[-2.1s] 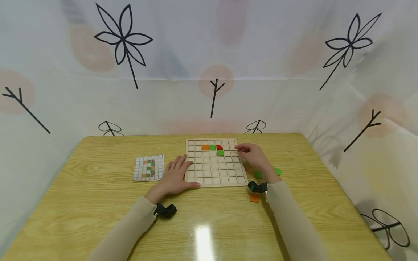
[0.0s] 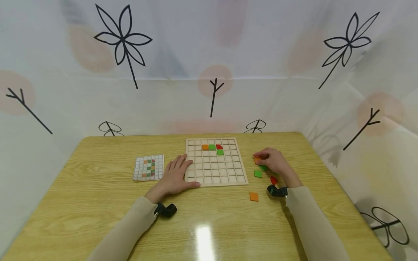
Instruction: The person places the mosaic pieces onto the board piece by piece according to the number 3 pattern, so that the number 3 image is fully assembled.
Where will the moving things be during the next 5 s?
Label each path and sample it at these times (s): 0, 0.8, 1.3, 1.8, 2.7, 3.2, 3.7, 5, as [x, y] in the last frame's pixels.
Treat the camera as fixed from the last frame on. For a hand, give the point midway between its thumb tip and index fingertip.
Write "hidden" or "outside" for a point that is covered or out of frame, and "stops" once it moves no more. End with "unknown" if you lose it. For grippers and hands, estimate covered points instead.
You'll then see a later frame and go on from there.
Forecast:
orange square tile: [257, 161] [256, 156] [248, 155] [234, 157] [224, 158] stops
right hand: [261, 159] [261, 157] [252, 157] [240, 158] [231, 160] [230, 160] stops

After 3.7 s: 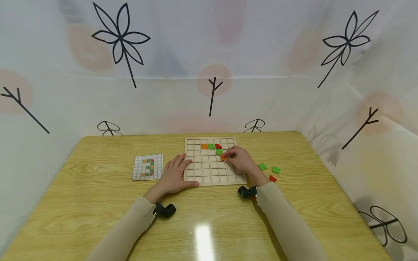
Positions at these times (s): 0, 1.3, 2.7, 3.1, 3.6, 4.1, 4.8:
right hand: [229, 159] [227, 159] [273, 161] [281, 165] [282, 170] stops

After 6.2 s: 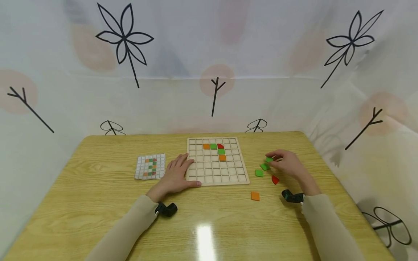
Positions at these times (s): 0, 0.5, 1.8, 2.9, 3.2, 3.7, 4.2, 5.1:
green square tile: [269, 159] [246, 158] [215, 158] stops
right hand: [274, 160] [251, 159] [219, 160] [220, 159] [219, 159] [224, 155] [243, 155] [272, 162]

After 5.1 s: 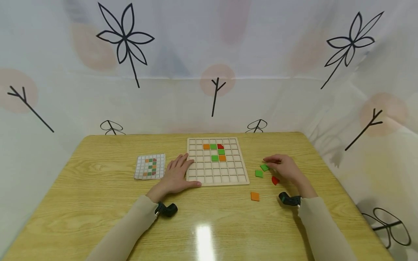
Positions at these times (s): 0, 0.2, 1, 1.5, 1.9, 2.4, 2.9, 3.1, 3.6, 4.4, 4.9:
green square tile: [265, 167] [265, 167] [264, 167] [265, 167] [266, 166] [265, 165] [267, 163] [267, 160] [263, 158] [240, 158] [228, 163]
right hand: [272, 162] [272, 164] [270, 167] [270, 168] [271, 167] [270, 166] [273, 164] [274, 161] [269, 158] [246, 159] [234, 164]

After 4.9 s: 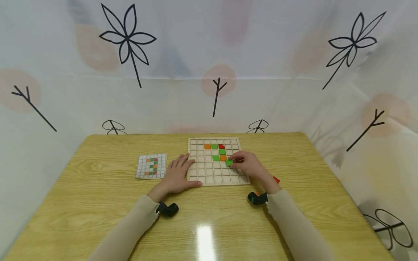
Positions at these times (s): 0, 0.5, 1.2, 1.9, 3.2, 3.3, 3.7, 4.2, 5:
right hand: [235, 164] [233, 165] [232, 165] [230, 166] [255, 163] [259, 164] [275, 170] [284, 176] [282, 180]

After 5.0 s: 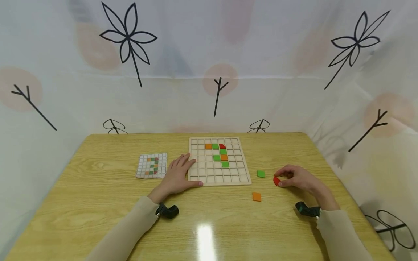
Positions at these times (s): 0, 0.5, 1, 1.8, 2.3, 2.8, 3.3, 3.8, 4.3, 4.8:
red quarter-circle tile: [277, 181] [277, 181] [277, 179] [279, 172] [268, 170] [246, 166] [232, 168] [226, 171] stops
right hand: [283, 180] [282, 180] [285, 182] [281, 172] [272, 167] [254, 167] [239, 169] [234, 171] stops

